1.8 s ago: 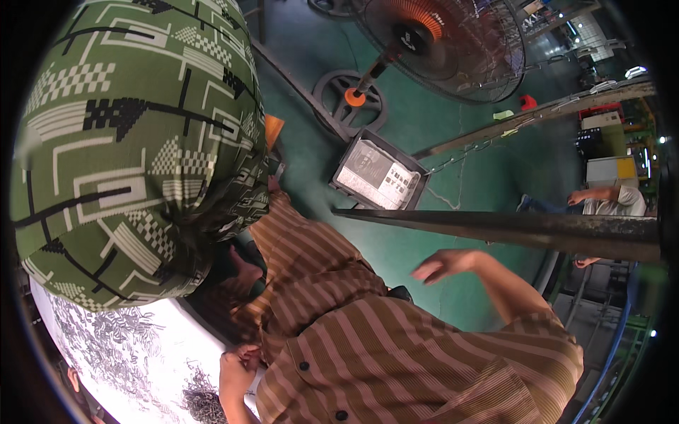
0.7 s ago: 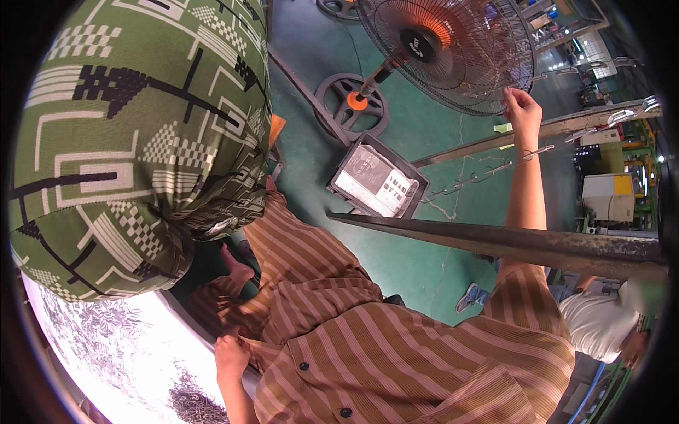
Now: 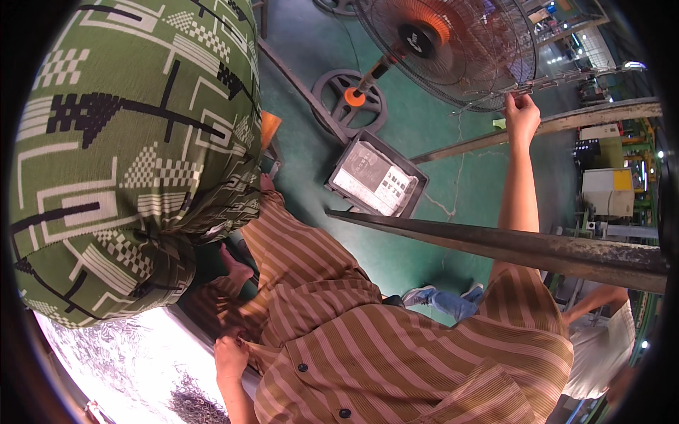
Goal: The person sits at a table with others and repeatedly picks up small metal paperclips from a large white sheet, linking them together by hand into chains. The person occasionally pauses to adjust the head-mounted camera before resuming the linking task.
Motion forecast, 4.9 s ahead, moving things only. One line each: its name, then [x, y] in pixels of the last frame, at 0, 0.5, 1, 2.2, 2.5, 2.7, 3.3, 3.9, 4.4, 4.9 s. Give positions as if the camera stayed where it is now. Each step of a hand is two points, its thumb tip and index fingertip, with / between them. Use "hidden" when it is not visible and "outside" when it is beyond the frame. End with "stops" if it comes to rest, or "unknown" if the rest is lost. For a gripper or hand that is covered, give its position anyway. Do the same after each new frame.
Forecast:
long chain of linked metal clips: [524, 87] [523, 83] [515, 87] [499, 94] [501, 95] [499, 97] [501, 98] [510, 117] [512, 115] [505, 106]
left hand: [241, 343]/[242, 331] [238, 344]/[239, 332] [235, 343]/[239, 330] [238, 336]/[237, 329] [238, 336]/[237, 328] [238, 335]/[236, 329] [239, 333]/[237, 328] [235, 326]/[232, 322] stops
right hand: [512, 99]/[516, 104] [504, 90]/[506, 97] [500, 100]/[504, 101] [481, 99]/[484, 103] [483, 102]/[485, 103] [482, 103]/[484, 104] [481, 104]/[483, 107] [473, 129]/[474, 133] [458, 137]/[462, 140] [454, 145]/[457, 151]

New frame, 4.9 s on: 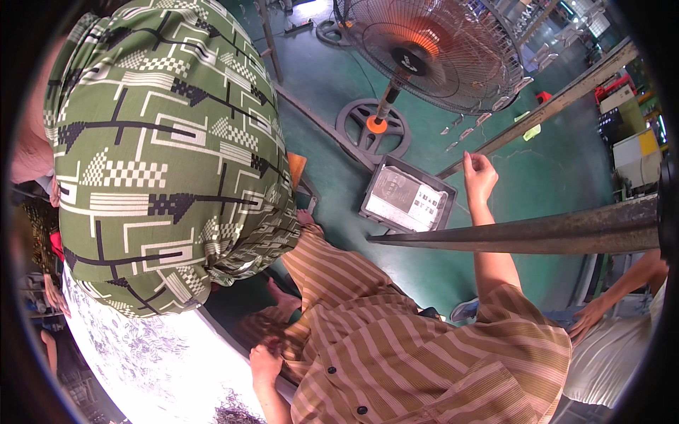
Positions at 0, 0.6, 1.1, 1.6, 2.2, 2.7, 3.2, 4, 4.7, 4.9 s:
dark wire hook: hidden hidden hidden hidden hidden [217, 379] [215, 384] [214, 379] [208, 366] [210, 367]
left hand: [279, 347]/[275, 341] [278, 340]/[274, 333] [269, 345]/[266, 339] [218, 390]/[220, 390] [209, 387]/[211, 387] [218, 380]/[221, 382] [217, 382]/[220, 383] [216, 378]/[217, 379] [211, 368]/[214, 367] [207, 369]/[208, 368]
right hand: [464, 153]/[470, 157] [437, 234]/[439, 233] [387, 241]/[386, 235] [267, 308]/[260, 306] [226, 349]/[223, 345] [213, 347]/[215, 344] [217, 349]/[220, 348] [221, 354]/[223, 353] stops

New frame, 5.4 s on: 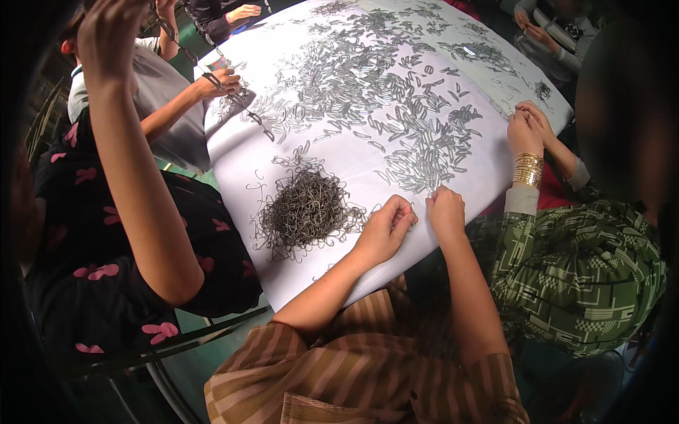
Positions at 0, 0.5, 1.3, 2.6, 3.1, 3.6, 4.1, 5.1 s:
flat silver metal clip: [411, 220] [411, 221] hidden [413, 213] [403, 202] [406, 216] [426, 213] [454, 269]
dark wire hook: [411, 216] [411, 217] hidden [410, 206] [401, 199] [405, 212] [424, 211] hidden
flat silver metal clip: [431, 194] [422, 198] [444, 200] [416, 214] hidden hidden hidden hidden
flat silver metal clip: hidden hidden hidden hidden [432, 178] [431, 175] [427, 196] hidden
left hand: [411, 216]/[407, 215] [411, 215]/[408, 215] [390, 216]/[386, 216] [408, 204]/[407, 201] [404, 209]/[400, 207] [407, 213]/[403, 212] [424, 219]/[417, 214] [422, 202]/[410, 171]
right hand: [428, 201]/[435, 200] [425, 199]/[427, 197] [447, 203]/[448, 201] [420, 218]/[422, 215] [430, 184]/[436, 179] [432, 179]/[433, 178] [430, 201]/[428, 199] [455, 273]/[459, 270]

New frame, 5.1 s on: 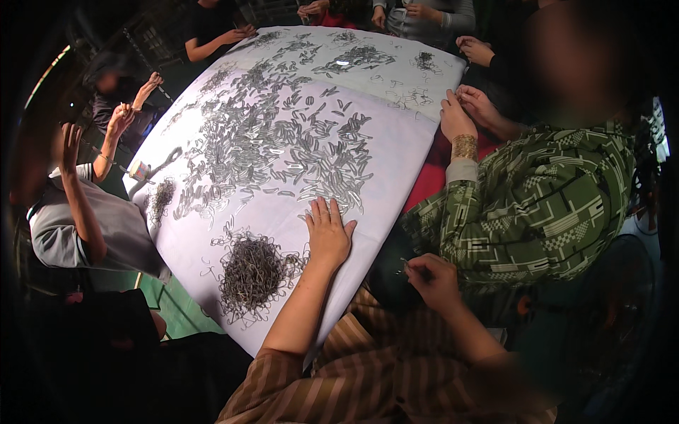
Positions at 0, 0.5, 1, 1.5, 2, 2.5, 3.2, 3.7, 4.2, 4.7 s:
flat silver metal clip: [404, 267] [395, 278] [397, 282] [395, 283] [392, 284] [398, 288] [383, 282] [382, 276] [391, 269] [391, 273]
dark wire hook: hidden hidden hidden hidden hidden [314, 271] [306, 259] [352, 268] [386, 269] [389, 272]
left hand: [353, 223]/[330, 201] [338, 226]/[314, 207] [286, 264]/[289, 258] [311, 267]/[313, 259] [254, 269]/[242, 254] [298, 272]/[298, 265] [306, 268]/[300, 265] [346, 268]/[342, 265] [381, 272]/[377, 271] [386, 274]/[384, 272]
right hand: [409, 270]/[410, 266] [401, 283]/[403, 279] [405, 286]/[406, 282] [403, 286]/[404, 282] [400, 286]/[400, 284] [405, 289]/[405, 287] [388, 288]/[389, 285] [383, 282]/[385, 279] [396, 275]/[397, 270] [398, 275]/[398, 270]

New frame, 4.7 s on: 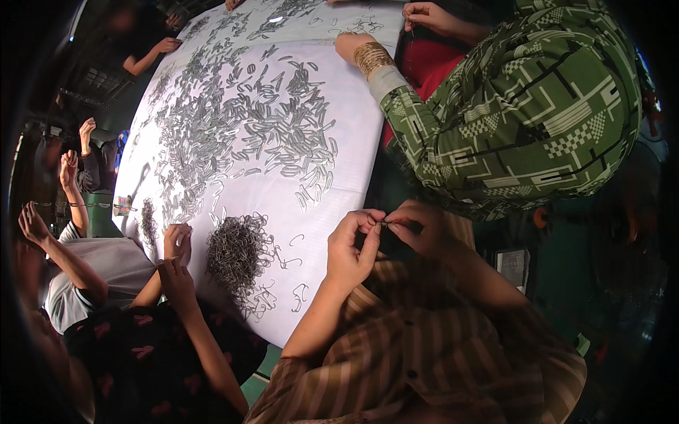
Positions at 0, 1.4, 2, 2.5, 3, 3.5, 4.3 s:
flat silver metal clip: [382, 223] [354, 198] [372, 212] [383, 217] [386, 216] [380, 222] [373, 226]
dark wire hook: [378, 223] [364, 214] [376, 222] hidden hidden hidden hidden
dark wire hook: hidden [277, 246] [277, 246] [277, 246] [277, 246] [277, 246] [288, 224]
left hand: [376, 225]/[373, 223] [370, 226]/[364, 226] [379, 227]/[373, 226] [384, 230]/[377, 229] [274, 244]/[273, 247] [279, 228]/[280, 227] [295, 225]/[295, 229]
right hand: [392, 222]/[390, 216] [357, 197]/[354, 198] [381, 213]/[375, 208] [392, 216]/[386, 211] [397, 216]/[395, 211] [394, 220]/[391, 216] [389, 225]/[385, 221]

